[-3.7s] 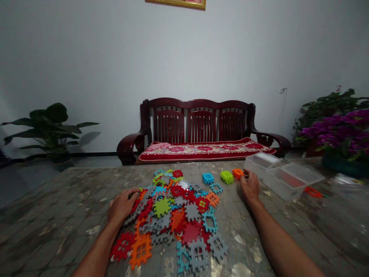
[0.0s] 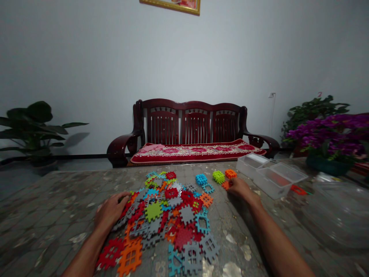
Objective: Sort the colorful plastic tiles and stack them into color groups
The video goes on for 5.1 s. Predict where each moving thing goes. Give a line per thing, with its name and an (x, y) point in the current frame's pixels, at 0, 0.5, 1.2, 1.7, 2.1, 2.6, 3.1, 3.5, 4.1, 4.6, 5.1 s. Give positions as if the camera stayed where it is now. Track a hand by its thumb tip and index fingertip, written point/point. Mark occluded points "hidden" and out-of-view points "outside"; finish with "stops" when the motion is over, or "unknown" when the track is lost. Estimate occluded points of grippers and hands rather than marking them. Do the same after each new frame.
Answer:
right hand: (229, 191)/(229, 190) (225, 192)/(224, 189) (220, 179)/(208, 165) (219, 180)/(207, 169) (212, 180)/(201, 167) (204, 184)/(193, 174) (210, 183)/(205, 175) (206, 196)/(201, 193) (202, 194)/(197, 191) (173, 210)/(165, 206) (172, 208)/(170, 202)

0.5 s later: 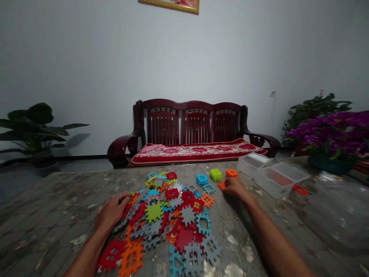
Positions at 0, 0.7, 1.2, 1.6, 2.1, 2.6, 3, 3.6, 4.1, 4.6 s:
right hand: (227, 192)/(225, 189) (221, 179)/(209, 165) (220, 180)/(208, 169) (213, 180)/(202, 167) (205, 184)/(194, 174) (211, 183)/(206, 175) (208, 197)/(202, 193) (203, 195)/(198, 191) (174, 211)/(166, 207) (173, 209)/(171, 203)

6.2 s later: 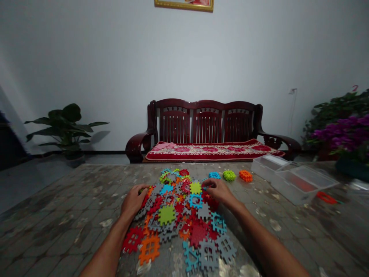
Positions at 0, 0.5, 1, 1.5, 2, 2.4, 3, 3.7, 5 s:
lime green solid tile: (196, 188) (195, 187) (193, 189) (216, 169) (229, 172) stops
right hand: (206, 192)/(201, 186) (204, 192)/(193, 183) (200, 195)/(193, 184) (218, 176)/(218, 168) (231, 175)/(233, 170) (221, 180)/(217, 180) (205, 190)/(201, 187) outside/(199, 220) (209, 197)/(210, 188)

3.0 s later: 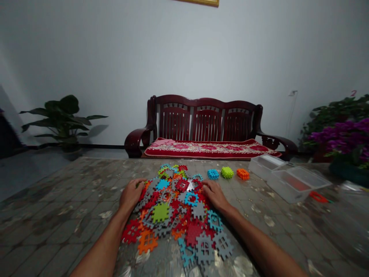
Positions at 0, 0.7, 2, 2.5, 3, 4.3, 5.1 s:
red plastic tile: hidden hidden hidden (207, 187) (223, 189) (234, 184) (249, 184)
right hand: (204, 186)/(200, 183) (197, 272)/(197, 214) (207, 193)/(208, 185) (207, 190)/(203, 183) (224, 190)/(220, 184) (234, 188)/(234, 184) (250, 187)/(250, 185)

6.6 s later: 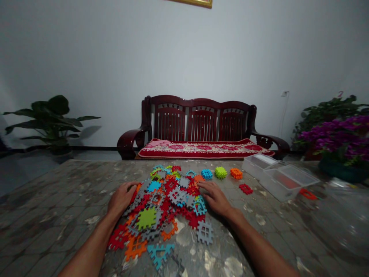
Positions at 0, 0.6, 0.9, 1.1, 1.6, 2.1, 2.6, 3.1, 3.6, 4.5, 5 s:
red plastic tile: hidden (196, 187) (211, 186) (214, 187) (215, 187) (241, 182) (245, 186) stops
right hand: (205, 195)/(196, 186) (199, 195)/(193, 192) (215, 184)/(209, 180) (222, 186)/(217, 182) (213, 191)/(215, 181) (239, 184)/(244, 175) (243, 187)/(249, 180) (244, 188)/(245, 185) (205, 214)/(204, 207) (210, 204)/(204, 200) (202, 210)/(198, 209)

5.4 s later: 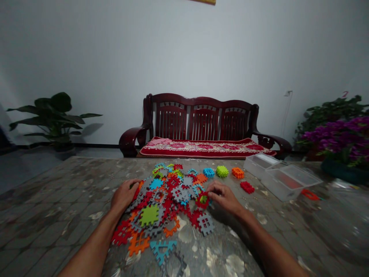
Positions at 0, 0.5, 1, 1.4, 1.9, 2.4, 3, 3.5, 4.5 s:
red open frame tile: (202, 200) (219, 192) (220, 189) (242, 181) (248, 185) stops
gray window tile: (206, 223) (206, 223) (206, 223) (206, 223) (206, 223) (206, 223) (206, 223) (208, 212) hidden
right hand: (208, 193)/(207, 196) (228, 194)/(223, 186) (220, 194)/(220, 184) (240, 184)/(243, 177) (246, 187)/(255, 179) (247, 187)/(255, 179) (206, 210)/(204, 201) (207, 215)/(207, 208) (204, 215)/(199, 198)

